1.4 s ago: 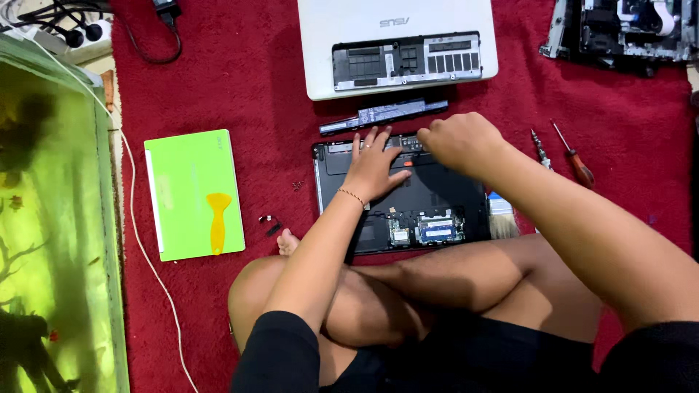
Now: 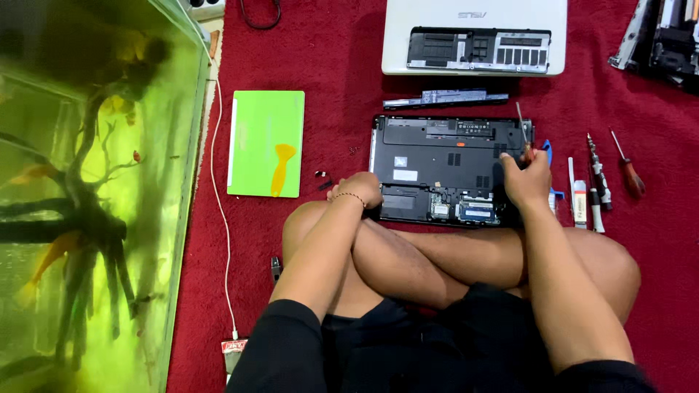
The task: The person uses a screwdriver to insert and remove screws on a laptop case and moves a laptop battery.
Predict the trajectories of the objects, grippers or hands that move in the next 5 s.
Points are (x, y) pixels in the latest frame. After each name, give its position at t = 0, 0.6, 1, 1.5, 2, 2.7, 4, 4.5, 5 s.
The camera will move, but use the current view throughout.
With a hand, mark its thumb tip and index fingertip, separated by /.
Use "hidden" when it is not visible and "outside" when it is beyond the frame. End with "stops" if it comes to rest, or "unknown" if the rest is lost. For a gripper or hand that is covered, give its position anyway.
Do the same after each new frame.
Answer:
long screwdriver with dark red handle: (524, 135) (541, 122) (540, 126) (536, 124) (524, 129) (466, 180) (496, 165) (447, 170) (382, 175)
left hand: (371, 199)/(366, 195) (378, 188)/(365, 179) (340, 157)/(339, 152) (342, 149)/(350, 149) (349, 134)/(349, 139) (403, 179)/(405, 172) (422, 176)/(418, 166) (393, 177)/(392, 166) (358, 186)/(362, 178)
right hand: (503, 155)/(522, 157) (515, 140)/(534, 141) (532, 137)/(537, 150) (533, 139)/(536, 147) (530, 141)/(526, 145) (477, 189)/(475, 175) (521, 164)/(520, 158) (463, 169)/(460, 163) (387, 177)/(391, 172)

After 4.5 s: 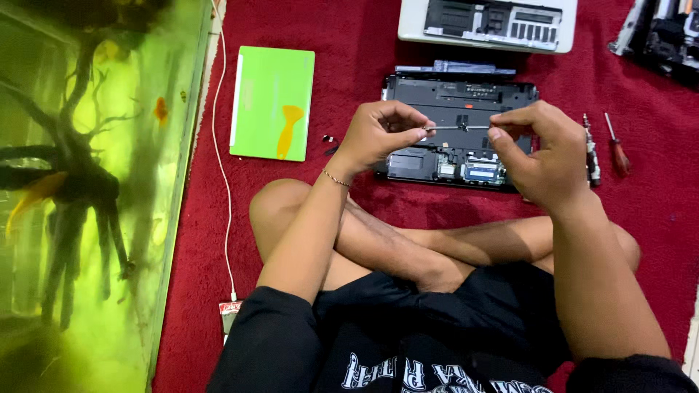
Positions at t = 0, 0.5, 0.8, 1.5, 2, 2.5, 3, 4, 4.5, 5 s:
long screwdriver with dark red handle: (481, 128) (401, 142) (392, 142) (377, 142) (377, 133) (376, 138) (374, 138) (377, 135) (376, 136) (383, 142)
left hand: (425, 135)/(425, 124) (369, 158)/(373, 150) (375, 156)/(379, 148) (367, 157)/(365, 132) (390, 146)/(393, 139) (389, 154)/(397, 142) (387, 156)/(392, 148) (388, 153)/(394, 146) (384, 154)/(392, 145) (354, 126)/(357, 118)
right hand: (497, 126)/(495, 121) (406, 144)/(410, 139) (396, 144)/(402, 142) (386, 142)/(392, 139) (388, 136)/(394, 131) (387, 140)/(399, 136) (376, 147)/(386, 134) (389, 136)/(401, 141) (381, 144)/(390, 137) (396, 140)/(398, 143)

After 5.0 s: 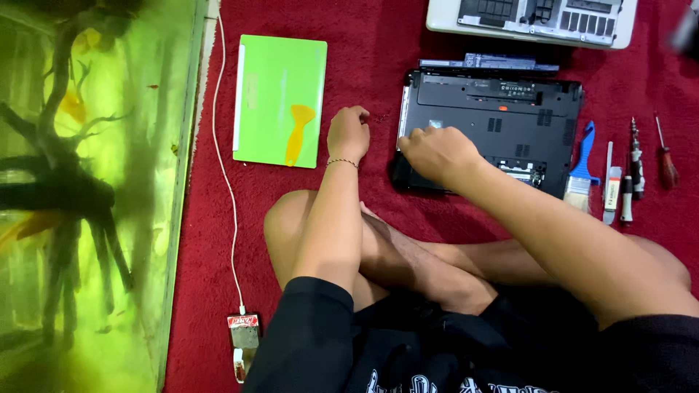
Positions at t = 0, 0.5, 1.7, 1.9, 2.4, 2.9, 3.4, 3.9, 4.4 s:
long screwdriver with dark red handle: (401, 148) (403, 152) (490, 138) (491, 138) (492, 140) (477, 144) (456, 114) (469, 126) (489, 123)
left hand: (365, 125)/(368, 116) (373, 124)/(373, 118) (439, 136)/(445, 115) (441, 137)/(446, 116) (443, 139)/(447, 116) (393, 142)/(400, 132) (412, 137)/(414, 111) (430, 133)/(433, 114) (436, 107)/(444, 102)
right hand: (417, 147)/(417, 149) (411, 154)/(420, 155) (505, 138)/(510, 134) (505, 139)/(509, 135) (508, 140)/(512, 136) (489, 146)/(494, 142) (459, 115)/(463, 111) (481, 127)/(483, 125) (501, 128)/(502, 123)

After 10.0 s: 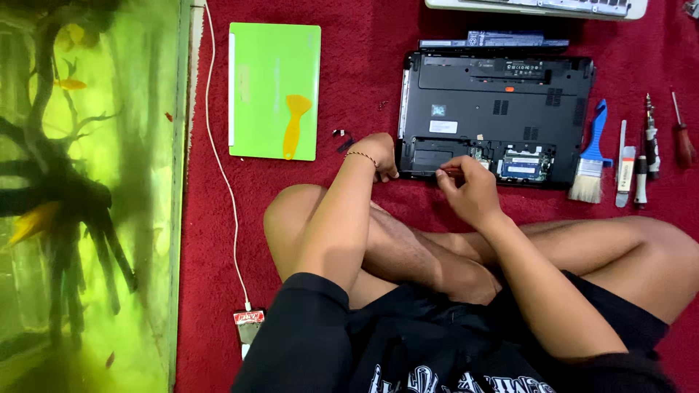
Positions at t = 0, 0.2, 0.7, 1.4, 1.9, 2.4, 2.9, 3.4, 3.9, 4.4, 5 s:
long screwdriver with dark red handle: (437, 174) (433, 175) (416, 175) (431, 169) (440, 165) (445, 163) (445, 164) (449, 163) (441, 165) (420, 174) (409, 173)
left hand: (396, 178)/(390, 178) (396, 177)/(390, 177) (399, 175)/(393, 175) (396, 175)/(397, 167) (404, 169)/(408, 163) (408, 167)/(413, 160) (410, 165)/(414, 158) (410, 163)/(417, 158) (400, 159)/(407, 149) (396, 175)/(393, 174) (396, 170)/(393, 169)
right hand: (439, 174)/(443, 169) (436, 177)/(441, 171) (415, 181)/(423, 178) (435, 173)/(438, 168) (443, 168)/(446, 161) (446, 165)/(449, 160) (447, 167)/(451, 160) (453, 163)/(456, 160) (446, 166)/(450, 161) (423, 177)/(430, 174) (415, 174)/(420, 173)

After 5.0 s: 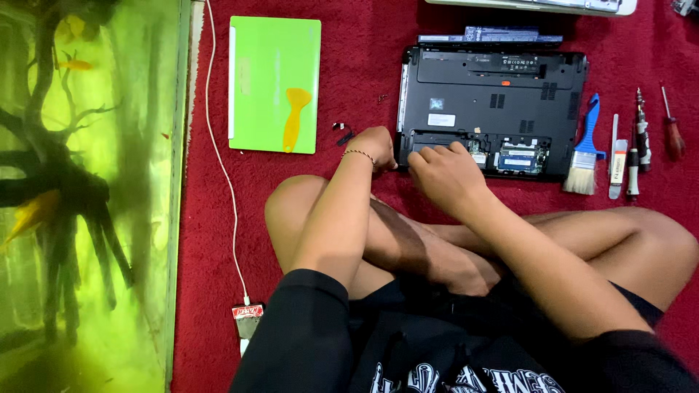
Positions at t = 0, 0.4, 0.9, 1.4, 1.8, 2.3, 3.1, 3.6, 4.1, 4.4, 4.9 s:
long screwdriver with dark red handle: (408, 166) (409, 165) (406, 164) (397, 153) (402, 148) (400, 150) (394, 159) (391, 155) (394, 154) (391, 153) (397, 155)
left hand: (395, 165)/(391, 164) (395, 165)/(392, 165) (395, 165)/(393, 166) (393, 173)/(395, 151) (408, 163)/(400, 158) (406, 166)/(404, 158) (394, 170)/(400, 163) (400, 164)/(400, 160) (402, 173)/(408, 165) (394, 169)/(401, 161) (374, 111)/(375, 104)
right hand: (414, 167)/(419, 166) (412, 171)/(417, 165) (410, 173)/(415, 163) (409, 152)/(414, 146) (403, 154)/(417, 141) (413, 159)/(412, 146) (411, 156)/(418, 159) (404, 167)/(405, 154) (413, 157)/(418, 158) (404, 161)/(404, 158) (410, 164)/(407, 163)

